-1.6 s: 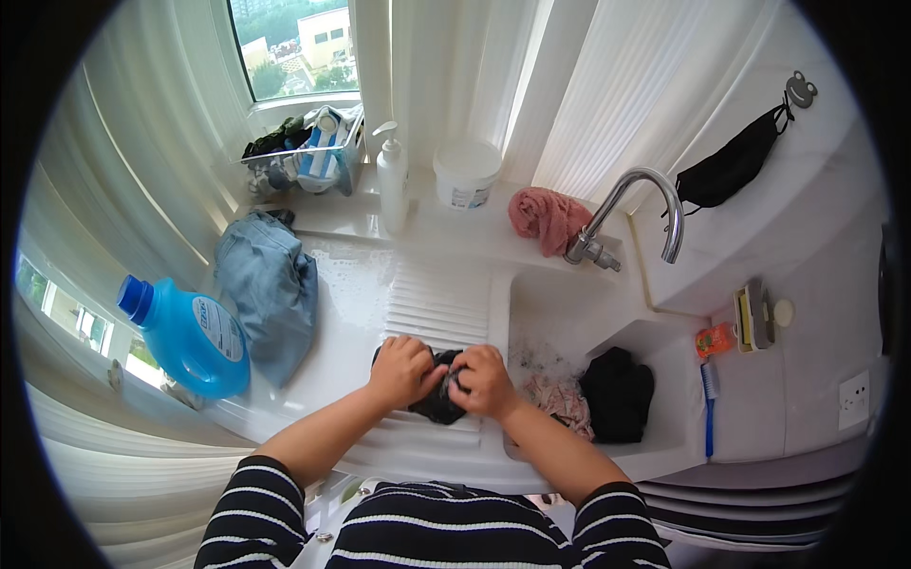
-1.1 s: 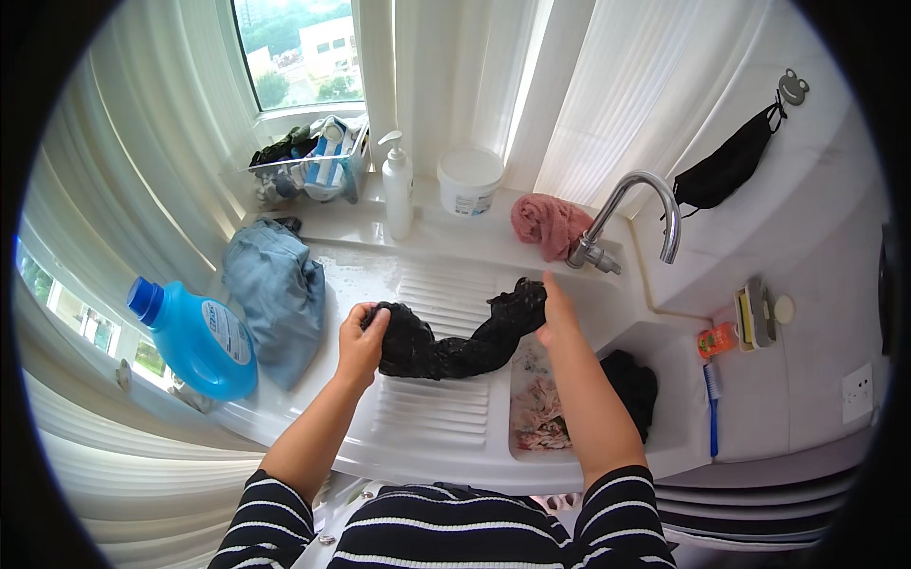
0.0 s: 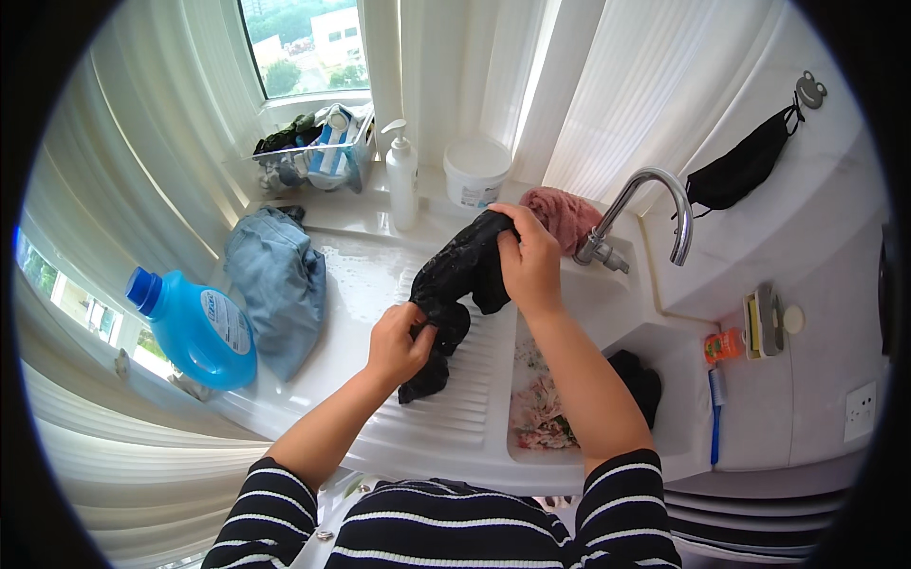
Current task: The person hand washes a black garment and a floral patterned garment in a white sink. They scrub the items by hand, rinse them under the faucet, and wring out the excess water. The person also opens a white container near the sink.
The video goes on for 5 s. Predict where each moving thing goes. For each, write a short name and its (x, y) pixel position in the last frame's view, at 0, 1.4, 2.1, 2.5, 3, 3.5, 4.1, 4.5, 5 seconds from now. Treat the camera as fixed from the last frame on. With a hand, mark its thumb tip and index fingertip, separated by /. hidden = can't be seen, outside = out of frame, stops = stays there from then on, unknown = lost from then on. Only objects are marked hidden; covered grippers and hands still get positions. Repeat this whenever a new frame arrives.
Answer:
small wet black garment: (453, 284) (450, 365) (448, 400) (450, 402) (449, 397) (448, 378) (453, 399) (449, 372) (455, 351)
left hand: (429, 325)/(421, 320) (449, 363)/(436, 349) (440, 394)/(431, 379) (444, 403)/(437, 396) (445, 388)/(436, 386) (451, 387)/(431, 392) (454, 428)/(445, 416) (458, 356)/(442, 352) (455, 341)/(438, 333)
right hand: (503, 235)/(496, 216) (459, 379)/(465, 351) (454, 404)/(459, 377) (454, 431)/(458, 413) (450, 408)/(456, 397) (457, 415)/(472, 412) (457, 443)/(454, 416) (455, 382)/(457, 360) (446, 363)/(462, 335)

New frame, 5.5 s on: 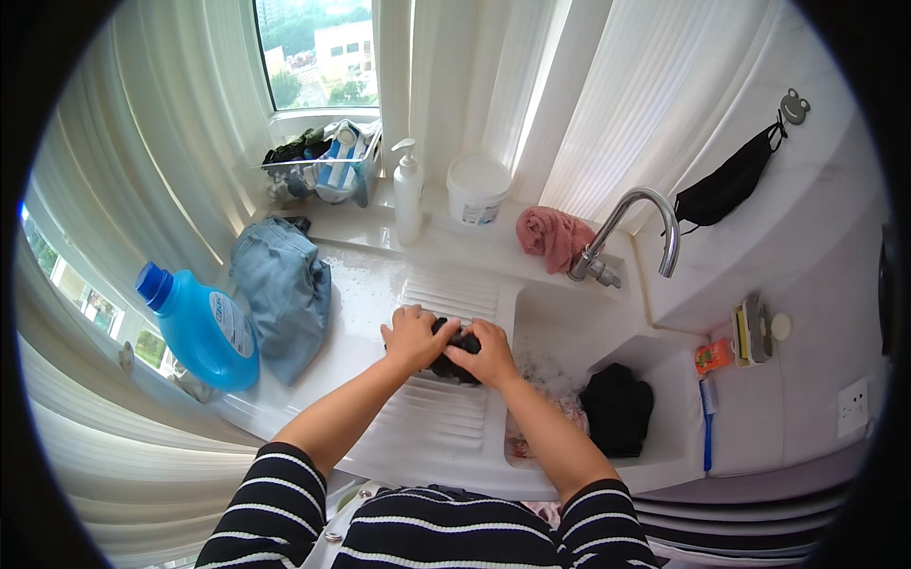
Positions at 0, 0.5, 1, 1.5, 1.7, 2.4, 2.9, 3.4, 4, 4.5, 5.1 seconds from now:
small wet black garment: (450, 351) (451, 340) (452, 329) (452, 335) (455, 367) (478, 380) (572, 355) (584, 343) (565, 343) (443, 299) (366, 274)
left hand: (454, 331)/(432, 327) (458, 321)/(429, 309) (459, 325)/(436, 301) (448, 305)/(431, 300) (453, 377)/(440, 359) (499, 398)/(478, 368) (555, 315)/(574, 334) (570, 313)/(580, 323) (558, 317)/(563, 328) (416, 247)/(410, 241) (399, 282)/(384, 254)
right hand: (449, 356)/(461, 339) (448, 348)/(463, 320) (460, 330)/(473, 307) (458, 321)/(476, 299) (453, 398)/(460, 359) (466, 413)/(487, 373) (554, 348)/(570, 341) (583, 320)/(590, 320) (577, 320)/(574, 327) (491, 281)/(466, 287) (494, 310)/(489, 309)

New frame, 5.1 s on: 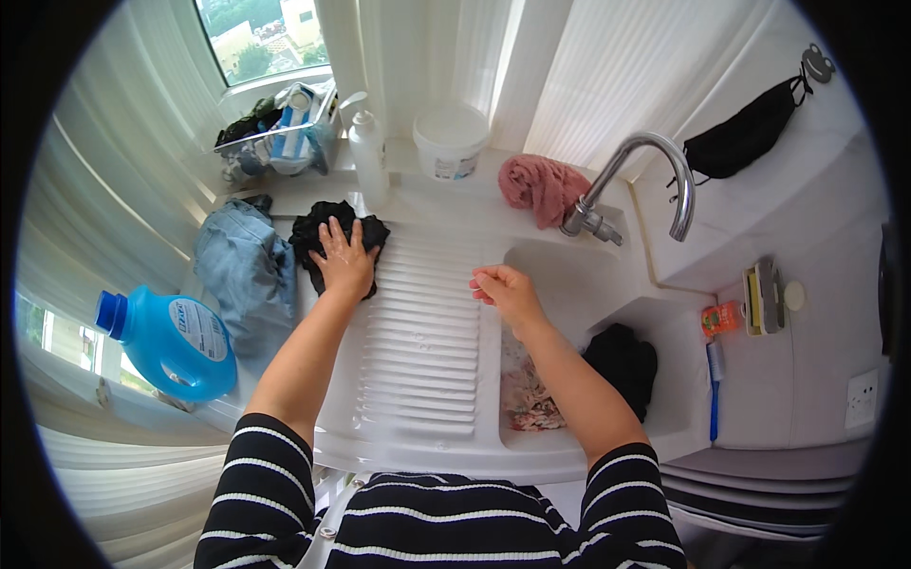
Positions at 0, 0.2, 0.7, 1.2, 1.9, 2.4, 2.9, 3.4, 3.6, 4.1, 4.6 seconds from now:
pink floral garment with green trim: (531, 398) (531, 398) (569, 376) (601, 323) (528, 347) (570, 344) (540, 355) (554, 357) (549, 368) (551, 360) (547, 373)
left hand: (374, 250)/(355, 222) (403, 258)/(375, 220) (525, 362)/(524, 316) (563, 314)/(555, 296) (546, 333)/(519, 329) (543, 324)/(554, 347) (513, 333)/(531, 333) (531, 338)/(543, 340) (539, 347)/(545, 348) (528, 343)/(539, 351) (543, 335)/(556, 353)
right hand: (480, 275)/(474, 274) (536, 353)/(544, 337) (589, 341)/(594, 332) (638, 301)/(635, 292) (530, 389)/(526, 349) (598, 325)/(592, 313) (550, 375)/(557, 362) (531, 358)/(535, 352) (552, 338)/(556, 341) (546, 349)/(547, 356) (551, 348)/(557, 357)

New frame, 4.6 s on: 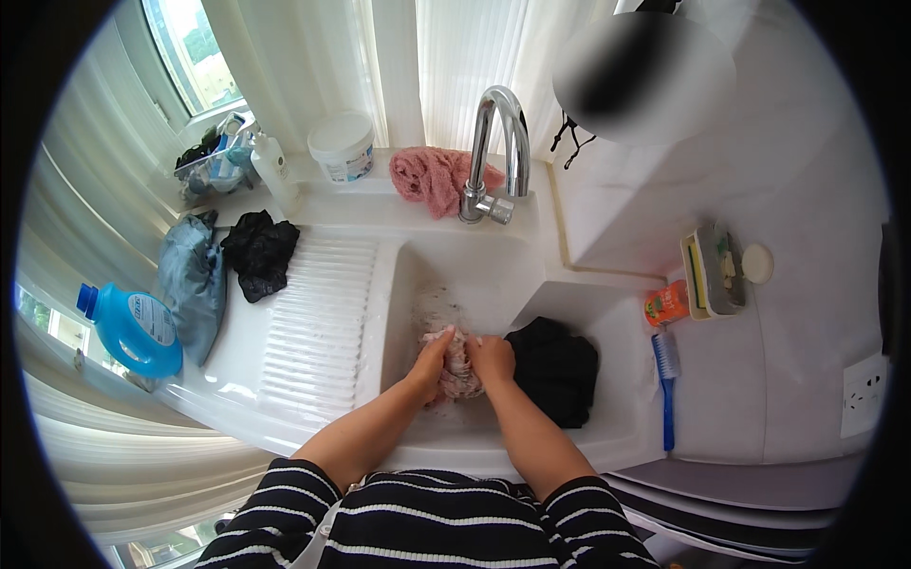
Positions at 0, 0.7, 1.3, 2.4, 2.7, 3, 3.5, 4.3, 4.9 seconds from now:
pink floral garment with green trim: (454, 368) (471, 357) (463, 365) (483, 366) (456, 335) (469, 303) (482, 360) (457, 360) (462, 356)
left hand: (447, 328)/(468, 348) (446, 342)/(468, 348) (418, 285)/(419, 284) (408, 296)/(418, 289) (416, 235)/(433, 226) (452, 215)/(472, 210) (475, 364)/(489, 327) (400, 301)/(445, 311) (427, 285)/(462, 302)
right hand: (469, 344)/(477, 354) (485, 330)/(479, 318) (501, 363)/(500, 358) (545, 352)/(540, 355) (508, 384)/(511, 376) (458, 362)/(460, 336) (482, 309)/(474, 322) (503, 344)/(503, 334) (496, 338)/(489, 333)

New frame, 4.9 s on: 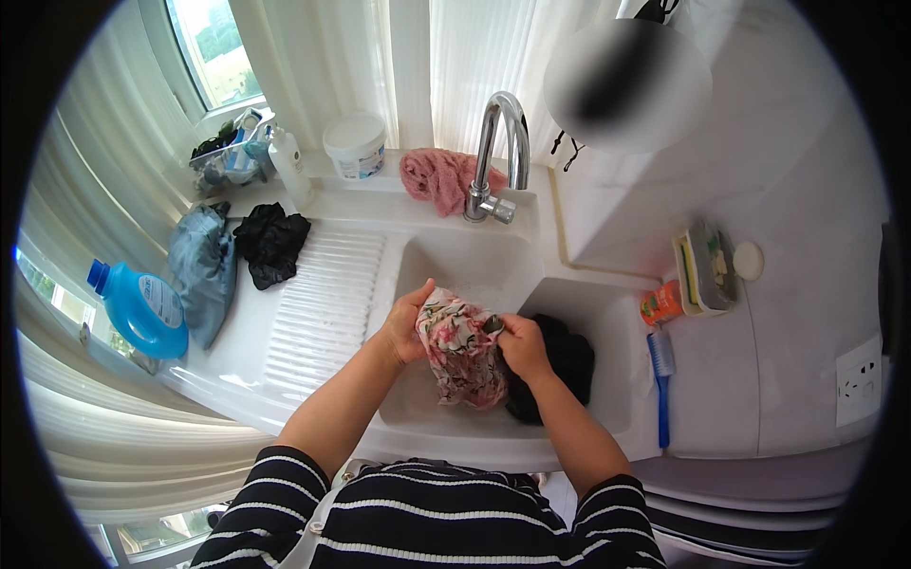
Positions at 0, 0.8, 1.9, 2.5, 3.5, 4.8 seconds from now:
pink floral garment with green trim: (461, 347) (462, 349) (503, 257) (460, 350) (458, 371) (450, 359)
left hand: (429, 278)/(462, 295) (443, 304)/(455, 313) (430, 175)/(458, 169) (447, 310)/(427, 293) (446, 324)/(468, 337) (435, 312)/(420, 306)
right hand: (494, 330)/(488, 326) (468, 281)/(468, 274) (640, 172)/(606, 160) (469, 315)/(483, 298) (456, 328)/(463, 340) (459, 322)/(458, 302)

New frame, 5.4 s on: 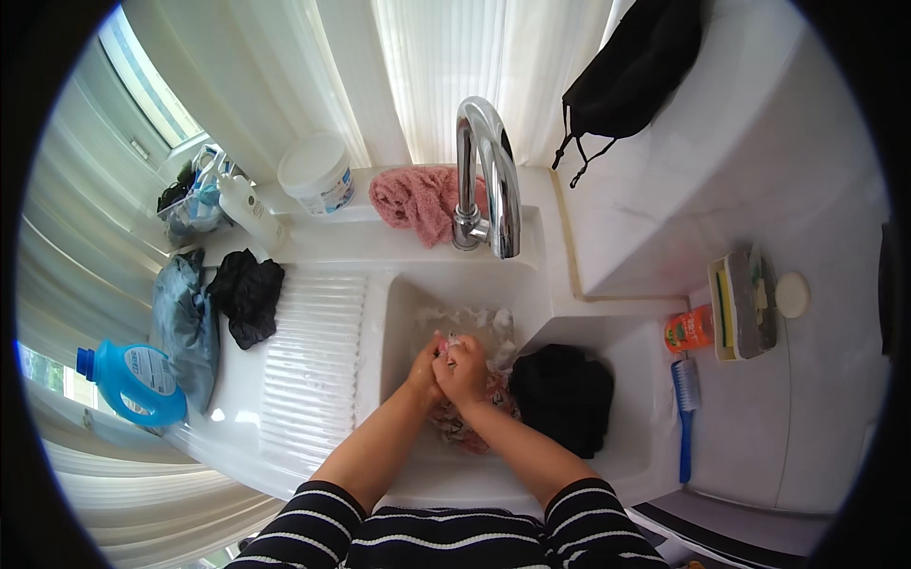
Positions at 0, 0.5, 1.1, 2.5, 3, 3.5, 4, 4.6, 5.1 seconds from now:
pink floral garment with green trim: (467, 401) (475, 389) (463, 403) (481, 391) (479, 402) (470, 399) (456, 389) (465, 398) (485, 397)
left hand: (431, 331)/(453, 339) (429, 339)/(443, 358) (456, 338)/(468, 348) (447, 335)/(454, 357) (443, 343)/(456, 351) (448, 342)/(464, 344) (421, 337)/(436, 340) (450, 338)/(472, 348) (447, 352)/(463, 357)
right hand: (441, 353)/(452, 356) (420, 378)/(433, 384) (468, 342)/(477, 353) (421, 387)/(432, 391) (432, 362)/(446, 369) (465, 326)/(476, 338) (461, 347)/(472, 333) (456, 356)/(464, 356) (427, 380)/(436, 384)

